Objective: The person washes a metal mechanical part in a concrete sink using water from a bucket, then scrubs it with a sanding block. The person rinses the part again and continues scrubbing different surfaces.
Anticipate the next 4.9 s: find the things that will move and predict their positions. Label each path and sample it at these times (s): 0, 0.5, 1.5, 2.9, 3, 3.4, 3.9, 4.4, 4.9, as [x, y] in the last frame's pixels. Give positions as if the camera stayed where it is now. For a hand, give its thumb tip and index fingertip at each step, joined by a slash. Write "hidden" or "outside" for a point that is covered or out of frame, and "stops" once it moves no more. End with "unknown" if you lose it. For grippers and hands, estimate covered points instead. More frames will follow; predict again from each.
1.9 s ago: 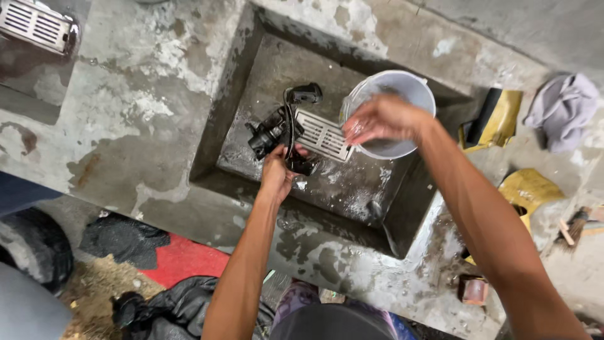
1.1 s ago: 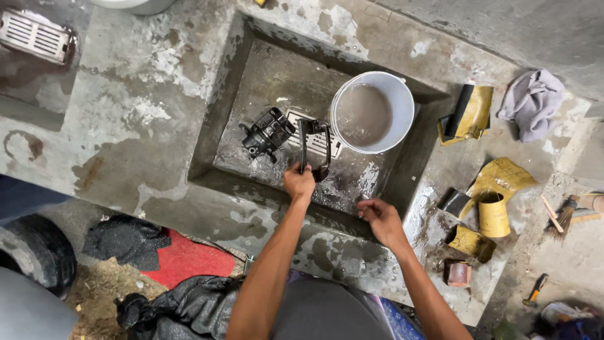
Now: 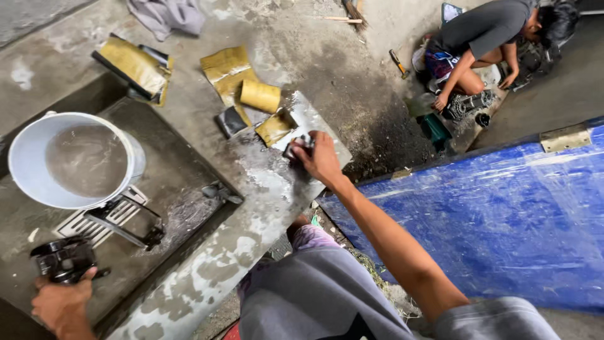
black metal engine cover: [66, 260] [62, 273] [263, 184] [254, 175] [252, 175] [238, 182] [236, 187] [238, 182] [242, 179]
reddish-brown and yellow sanding block: [299, 147] [292, 154] [316, 144] [320, 145] [321, 144] [321, 137] [315, 146] [326, 144] [291, 174]
left hand: [98, 258]/[35, 282] [84, 265]/[49, 284] [269, 194]/[254, 184] [253, 184]/[239, 181] [250, 186]/[236, 184] [233, 207]/[223, 198] [246, 218]/[229, 207] [247, 200]/[233, 202] [247, 183]/[240, 188]
right hand: [291, 147]/[309, 131] [289, 155]/[299, 145] [311, 147]/[313, 137] [313, 158]/[309, 141] [312, 157]/[309, 141] [312, 143]/[313, 138] [311, 147]/[312, 147] [317, 145]/[315, 134] [287, 182]/[282, 158]

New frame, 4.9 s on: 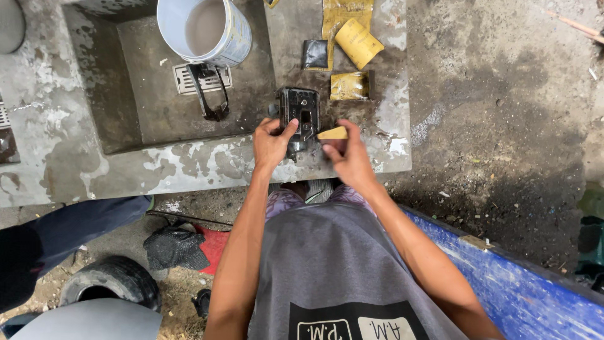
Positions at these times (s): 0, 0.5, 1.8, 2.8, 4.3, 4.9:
black metal engine cover: [299, 115] [303, 115] [297, 114] [288, 119] [281, 120] [281, 120]
reddish-brown and yellow sanding block: [332, 137] [319, 141] [378, 120] [343, 93] [339, 107] [341, 112]
left hand: [296, 120]/[292, 121] [309, 117]/[302, 117] [307, 109]/[304, 113] [337, 134]/[302, 97] [341, 139]/[321, 103] [338, 141]/[322, 105]
right hand: [332, 146]/[345, 122] [318, 146]/[328, 129] [368, 128]/[376, 110] [339, 104]/[346, 90] [334, 113]/[336, 96] [333, 124]/[343, 111]

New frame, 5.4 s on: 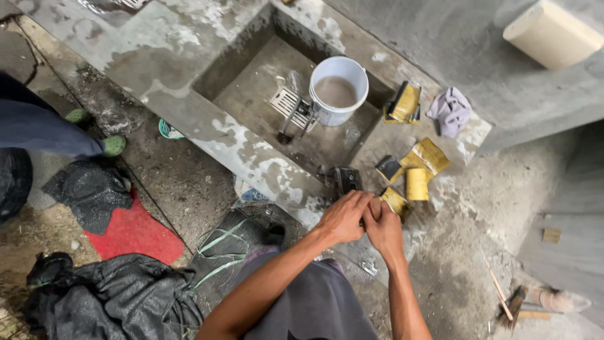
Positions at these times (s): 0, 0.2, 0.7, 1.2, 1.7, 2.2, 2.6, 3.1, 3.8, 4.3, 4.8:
reddish-brown and yellow sanding block: [369, 210] [369, 204] [372, 197] [364, 203] [362, 204] [364, 212] [364, 210] [364, 205] [378, 213] [367, 209] [373, 197]
left hand: [359, 224]/[368, 194] [355, 220]/[367, 190] [355, 181]/[337, 155] [352, 176]/[338, 161] [348, 177]/[334, 162] [350, 177]/[336, 163] [353, 177]/[338, 164] [352, 177]/[337, 165] [345, 181]/[326, 167] stops
right hand: [366, 208]/[373, 210] [365, 209]/[375, 210] [367, 197]/[372, 193] [361, 203]/[363, 198] [362, 208]/[366, 207] [359, 211]/[363, 206] [362, 209]/[366, 204] [364, 210]/[369, 204] [368, 218]/[376, 202] [362, 209]/[364, 205] [366, 196]/[372, 192]

